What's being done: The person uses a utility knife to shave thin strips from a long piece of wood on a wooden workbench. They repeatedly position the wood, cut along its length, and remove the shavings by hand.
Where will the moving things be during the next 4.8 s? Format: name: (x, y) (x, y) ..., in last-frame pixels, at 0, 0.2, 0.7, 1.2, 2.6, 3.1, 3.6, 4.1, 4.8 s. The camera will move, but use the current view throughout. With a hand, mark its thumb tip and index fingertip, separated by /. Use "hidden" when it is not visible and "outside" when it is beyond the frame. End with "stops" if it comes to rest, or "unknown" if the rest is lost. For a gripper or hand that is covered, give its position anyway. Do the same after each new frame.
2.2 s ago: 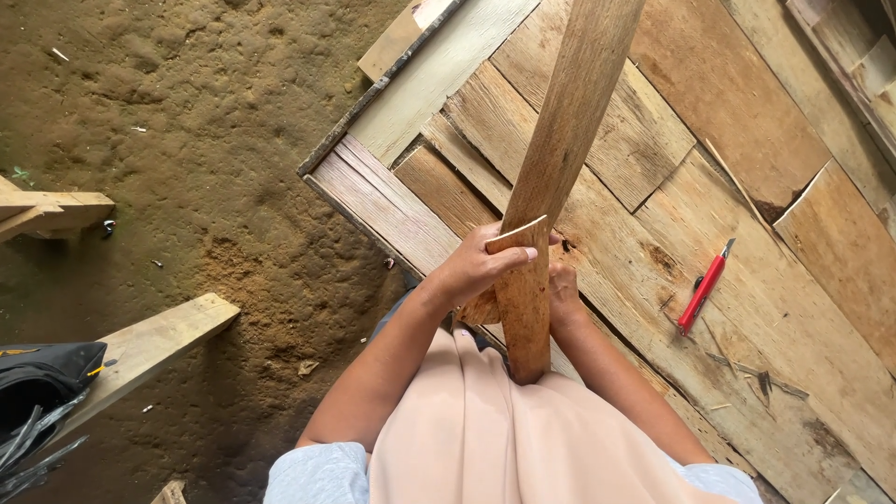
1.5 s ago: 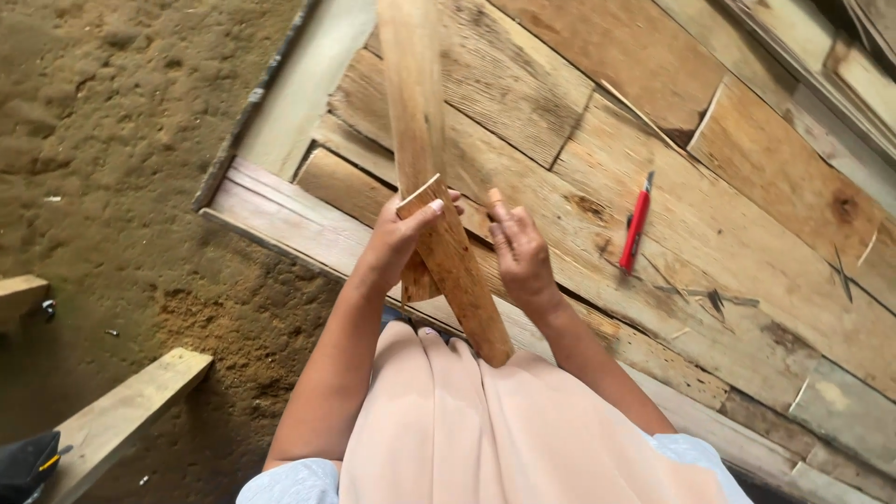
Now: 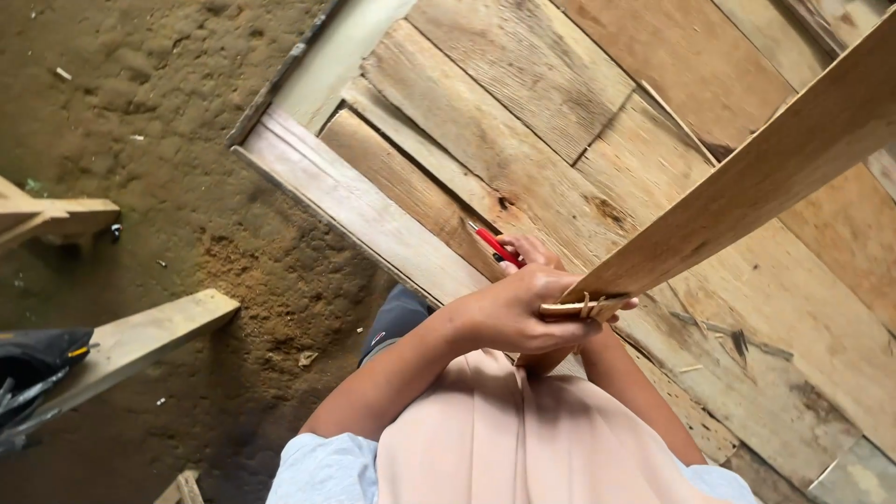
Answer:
long and short wood veneer strips: (686, 224) (648, 221) (625, 211) (589, 186) (405, 156) (404, 162) (408, 177) (429, 165) (428, 165)
red utility knife: (496, 246) (487, 243) (479, 242) (461, 234) (416, 211) (434, 213) (534, 257) (591, 276) (606, 266)
left hand: (602, 327)/(612, 318) (577, 317)/(588, 309) (553, 309)/(567, 301) (533, 288)/(546, 279) (394, 199)/(396, 190) (407, 193)/(406, 184) (414, 187)/(419, 175) (438, 198)/(444, 157) (438, 194)/(444, 153)
right hand: (498, 266)/(495, 239) (490, 268)/(485, 242) (497, 268)/(492, 244) (492, 266)/(485, 241) (478, 258)/(469, 230) (480, 261)/(472, 230) (510, 289)/(514, 264) stops

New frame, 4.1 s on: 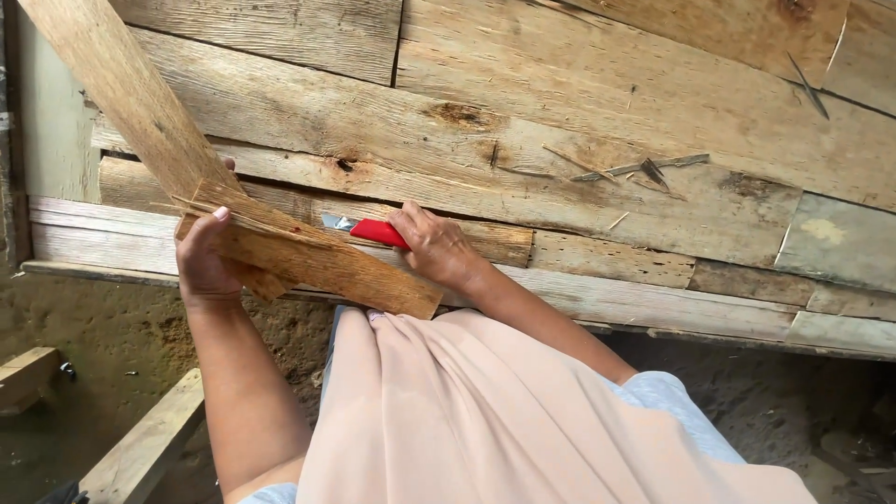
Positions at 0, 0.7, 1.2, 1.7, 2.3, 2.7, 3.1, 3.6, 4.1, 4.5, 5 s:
long and short wood veneer strips: (199, 182) (185, 187) (150, 227) (388, 130) (474, 113) (499, 102) (468, 128) (462, 134) (476, 122) (500, 118) (541, 120)
red utility knife: (375, 231) (377, 224) (425, 156) (439, 161) stops
bunch of thin wood shavings: (647, 168) (647, 168) (647, 168) (653, 164) (657, 173) (553, 189) (523, 208) (523, 211) (526, 197) (544, 202) (571, 205)
left hand: (231, 213)/(218, 162) (213, 214)/(205, 161) (154, 242)/(153, 190) (417, 169)/(408, 121) (509, 178)/(505, 146) (529, 161)/(529, 145) (496, 178)/(494, 159) (495, 181)/(493, 160) (503, 177)/(503, 159) (527, 173)/(520, 155) (560, 178)/(556, 157)
right hand: (405, 248)/(391, 226) (406, 245)/(390, 219) (436, 184)/(442, 141) (598, 182)/(595, 165) (609, 162)/(608, 157) (522, 170)/(524, 164) (615, 166)/(617, 163) (611, 164)/(618, 161) (580, 180)/(583, 179) (589, 180)/(595, 169) (611, 211)/(622, 217)

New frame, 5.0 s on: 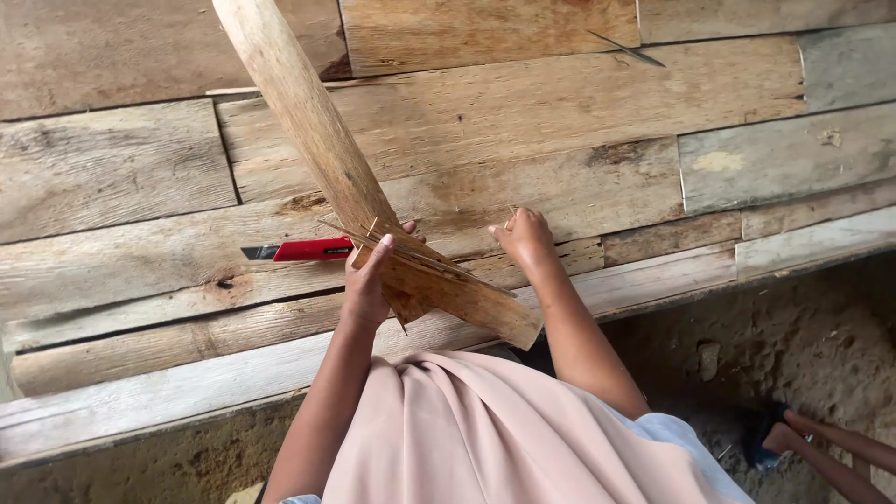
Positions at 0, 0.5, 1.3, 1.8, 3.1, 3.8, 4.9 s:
long and short wood veneer strips: (357, 199) (398, 200) (606, 67) (573, 50) (716, 292) (875, 217) (805, 129)
bunch of thin wood shavings: (414, 259) (451, 263) (708, 91) (686, 65) (803, 344) outside (840, 132)
left hand: (393, 240)/(392, 220) (427, 239)/(429, 223) (649, 96)/(628, 96) (622, 89)/(610, 95) (738, 329)/(725, 317) outside/(872, 236) (846, 167)/(815, 158)
right hand: (495, 234)/(509, 234) (518, 225)/(520, 216) (638, 60)/(636, 46) (619, 43)/(626, 39) (741, 327)/(733, 325) outside (817, 156)/(819, 143)

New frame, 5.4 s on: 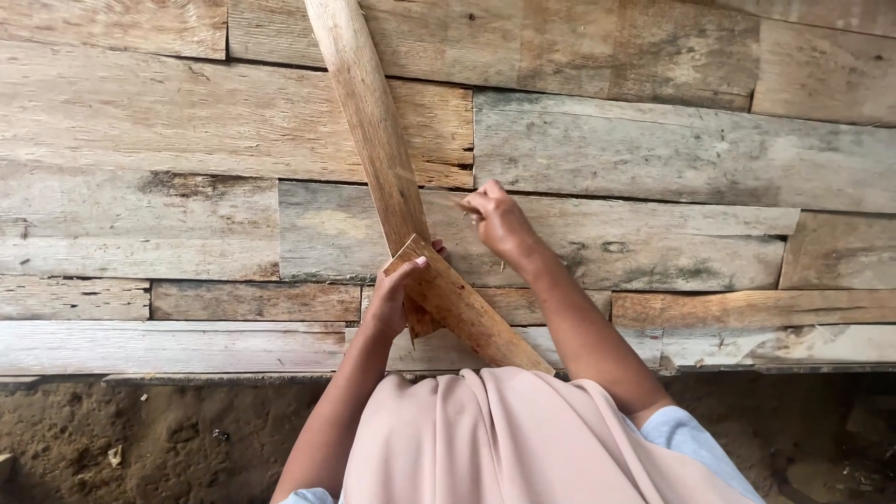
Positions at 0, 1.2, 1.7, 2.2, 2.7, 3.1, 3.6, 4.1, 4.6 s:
long and short wood veneer strips: (398, 203) (456, 229) (701, 312) (744, 342) (699, 330) (720, 339) (864, 319) outside outside
bunch of thin wood shavings: (476, 217) (548, 259) (798, 418) (773, 373) (752, 373) (762, 379) outside outside outside
left hand: (427, 260)/(429, 241) (485, 296)/(488, 268) (713, 380)/(707, 351) (761, 409)/(754, 391) (729, 391)/(711, 366) (741, 399)/(726, 372) (869, 383)/(855, 363) outside outside
right hand: (474, 223)/(465, 217) (532, 265)/(540, 258) (756, 375)/(754, 355) (750, 364)/(738, 347) (715, 367)/(713, 355) (724, 368)/(720, 362) outside outside outside

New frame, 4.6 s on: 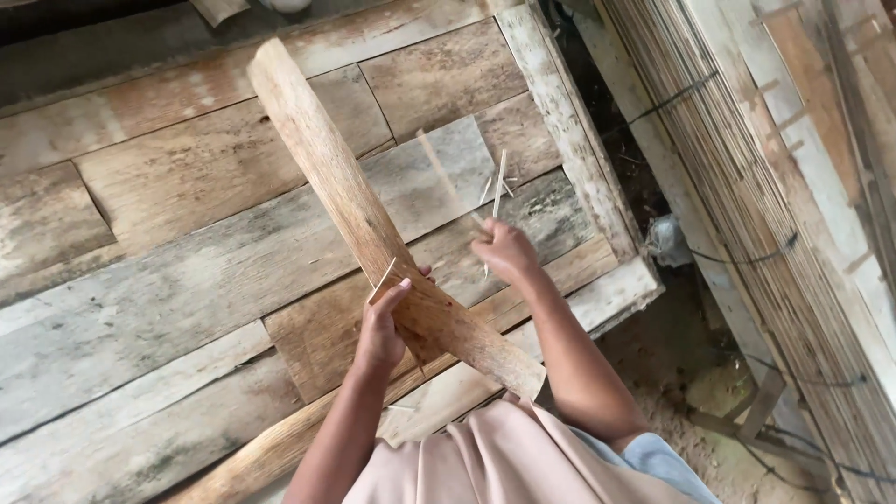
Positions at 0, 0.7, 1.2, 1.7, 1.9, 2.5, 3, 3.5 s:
long and short wood veneer strips: (374, 241) (420, 193) (413, 184) (424, 182) (437, 173) (648, 78) (620, 59) (545, 59)
bunch of thin wood shavings: (487, 228) (519, 176) (540, 172) (526, 160) (518, 165) (636, 99) hidden hidden
left hand: (411, 282)/(413, 266) (445, 221)/(436, 222) (441, 219)/(432, 222) (446, 209)/(434, 200) (463, 211)/(451, 198) (670, 92)/(643, 96) (640, 80)/(618, 80) (589, 68)/(566, 66)
right hand: (473, 254)/(480, 257) (503, 186)/(522, 175) (526, 170)/(537, 157) (523, 183)/(526, 173) (520, 180)/(520, 178) (630, 104)/(629, 114) (623, 91)/(625, 101) (626, 175)/(604, 164)

